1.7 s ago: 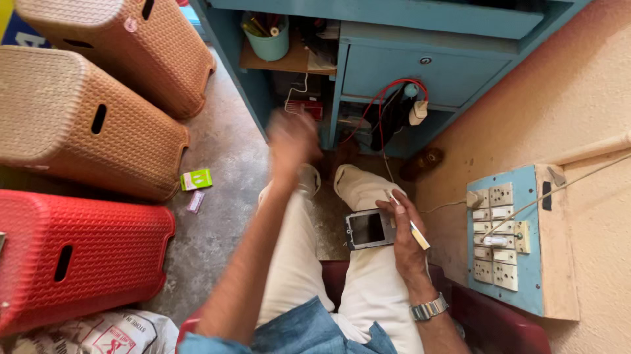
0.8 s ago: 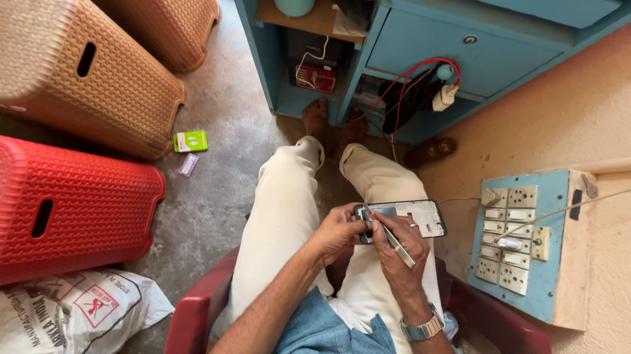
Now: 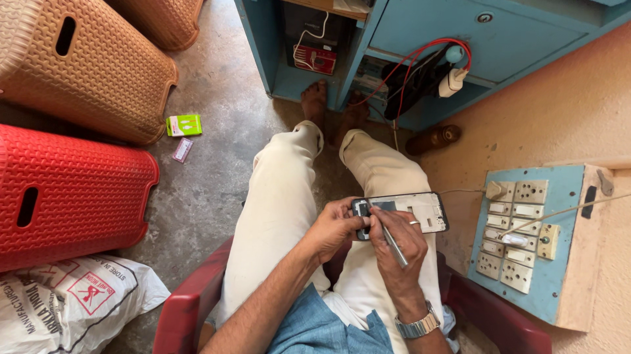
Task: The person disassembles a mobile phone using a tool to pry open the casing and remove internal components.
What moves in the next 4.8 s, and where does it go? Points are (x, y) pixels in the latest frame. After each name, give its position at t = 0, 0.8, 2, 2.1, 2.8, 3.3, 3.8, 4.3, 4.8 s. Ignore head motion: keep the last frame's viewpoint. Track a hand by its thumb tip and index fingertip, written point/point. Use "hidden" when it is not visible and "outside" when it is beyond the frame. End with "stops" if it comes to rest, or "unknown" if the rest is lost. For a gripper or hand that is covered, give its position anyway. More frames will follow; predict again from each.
slim metal blade tool: (391, 242) (439, 238) (435, 237) (423, 239) (420, 230) (442, 230) stops
right hand: (373, 218)/(375, 208) (426, 215)/(430, 207) (428, 215)/(431, 207) (413, 217)/(414, 210) (414, 212)/(417, 203) (433, 208)/(436, 199) stops

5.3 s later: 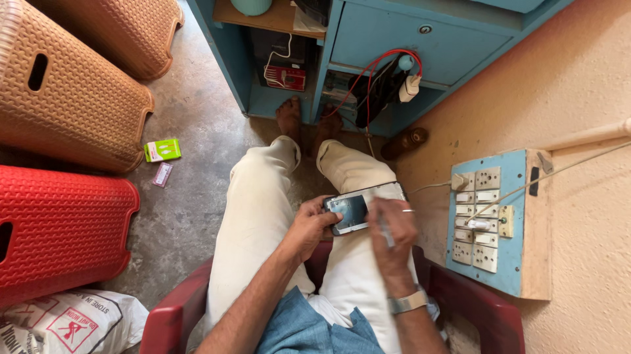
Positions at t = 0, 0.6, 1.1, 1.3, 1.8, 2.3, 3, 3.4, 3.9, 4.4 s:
opened mobile phone frame: (364, 206) (366, 201) (370, 203) (370, 205) (371, 206) (365, 207) (367, 204) (370, 216) (351, 218) (356, 226)
slim metal blade tool: (385, 226) (350, 231) (358, 231) (349, 232) (350, 231) (384, 227) (361, 229) (362, 225) (370, 213) (377, 214)
right hand: (374, 208)/(374, 200) (345, 216)/(346, 206) (343, 214)/(341, 207) (336, 216)/(335, 207) (339, 215)/(338, 205) (372, 208)/(372, 199) (346, 209)/(343, 203) (344, 213)/(341, 201) (349, 198)/(350, 186) (357, 199)/(357, 187)

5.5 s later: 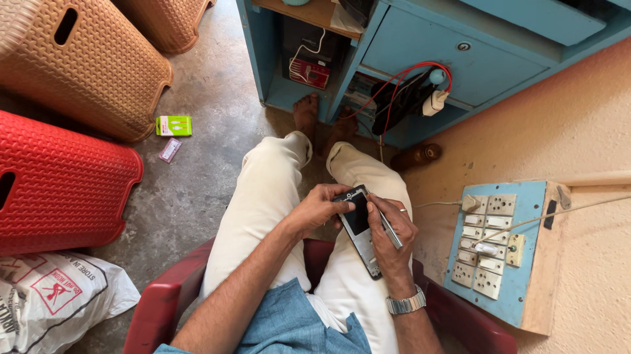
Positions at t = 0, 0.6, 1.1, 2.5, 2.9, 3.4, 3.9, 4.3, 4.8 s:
left hand: (352, 205)/(360, 195) (352, 205)/(359, 196) (352, 206)/(360, 197) (352, 206)/(361, 196) (352, 206)/(359, 196) (352, 206)/(360, 195) (354, 203)/(357, 189) (368, 188)/(369, 182) (231, 123)/(232, 119)
right hand: (370, 206)/(371, 195) (369, 206)/(369, 195) (367, 208)/(367, 196) (365, 207)/(366, 196) (369, 206)/(370, 196) (369, 206)/(370, 195) (379, 203)/(382, 193) stops

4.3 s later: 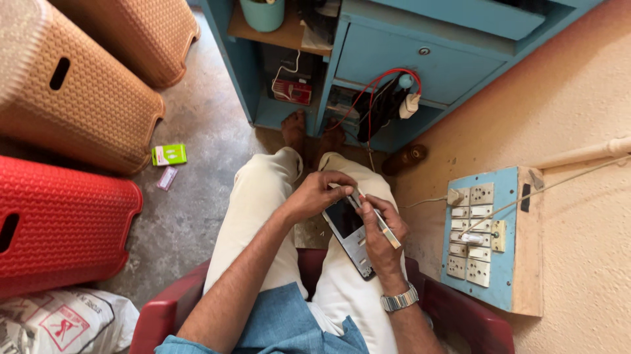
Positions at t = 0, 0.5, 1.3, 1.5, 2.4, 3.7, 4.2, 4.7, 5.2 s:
opened mobile phone frame: (353, 235) (351, 233) (348, 237) (348, 236) (349, 239) (364, 221) (358, 212) (361, 213) (364, 213)
slim metal blade tool: (379, 218) (375, 216) (373, 221) (368, 225) (367, 231) (358, 218) (377, 227) (395, 233) (416, 244)
left hand: (351, 189)/(353, 183) (213, 141)/(214, 138) (339, 212)/(345, 201) (340, 214)/(346, 203) (340, 214)/(346, 203) (345, 207)/(344, 197) (338, 207)/(335, 198) stops
right hand: (366, 205)/(364, 197) (362, 203)/(362, 193) (357, 205)/(358, 195) (353, 208)/(354, 198) (353, 211)/(353, 203) (346, 201)/(349, 192) (367, 211)/(368, 205) (384, 220)/(387, 213) (405, 226)/(408, 221)

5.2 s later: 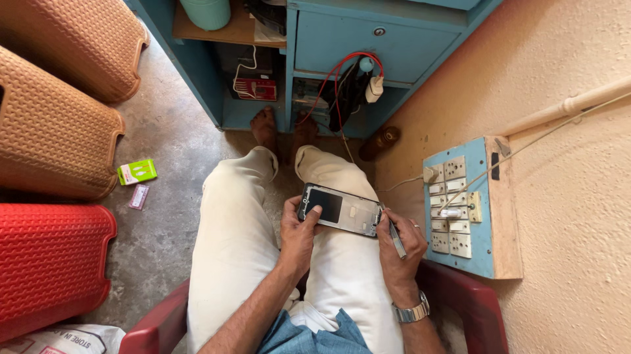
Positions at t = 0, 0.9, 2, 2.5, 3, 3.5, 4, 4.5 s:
opened mobile phone frame: (340, 209) (350, 242) (355, 236) (355, 236) (351, 238) (351, 238) (351, 235) (311, 274)
slim metal blade tool: (394, 234) (395, 220) (362, 228) (366, 227) (373, 226) (382, 232) (396, 232) (377, 263)
left hand: (318, 207)/(310, 197) (333, 246)/(334, 229) (343, 227)/(342, 226) (343, 228)/(341, 227) (341, 229)/(341, 228) (339, 231)/(341, 227) (335, 229)/(340, 220) (279, 268)/(289, 246)
right hand: (382, 218)/(384, 212) (380, 205)/(381, 197) (347, 212)/(348, 202) (353, 210)/(354, 201) (361, 209)/(363, 199) (369, 211)/(371, 201) (387, 214)/(385, 201) (331, 240)/(331, 220)

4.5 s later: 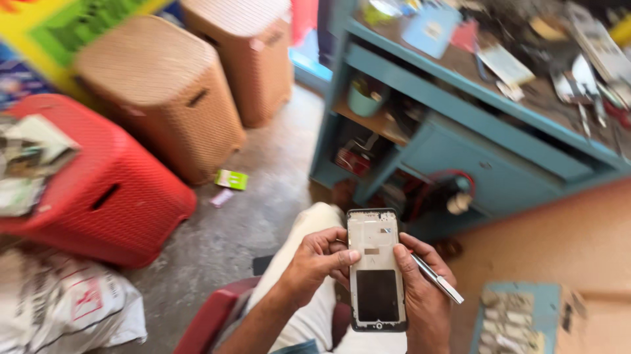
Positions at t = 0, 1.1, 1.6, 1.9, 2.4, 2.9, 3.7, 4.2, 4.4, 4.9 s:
opened mobile phone frame: (376, 268) (328, 236) (354, 233) (367, 229) (366, 232) (376, 238) stops
slim metal blade tool: (434, 276) (386, 226) (400, 230) (392, 227) (399, 238) (401, 232) (389, 226) (389, 226) (386, 229) (384, 231)
left hand: (355, 252)/(363, 242) (299, 221)/(309, 212) (348, 235)/(354, 231) (370, 234)/(373, 230) (361, 227)/(360, 218) (364, 221)/(365, 219) (364, 217)/(365, 215) stops
right hand: (400, 246)/(401, 233) (347, 203)/(343, 194) (373, 225)/(373, 212) (381, 213)/(387, 204) (382, 221)/(384, 214) (385, 216)/(386, 207) (375, 212)/(374, 202) (375, 214)/(373, 203) stops

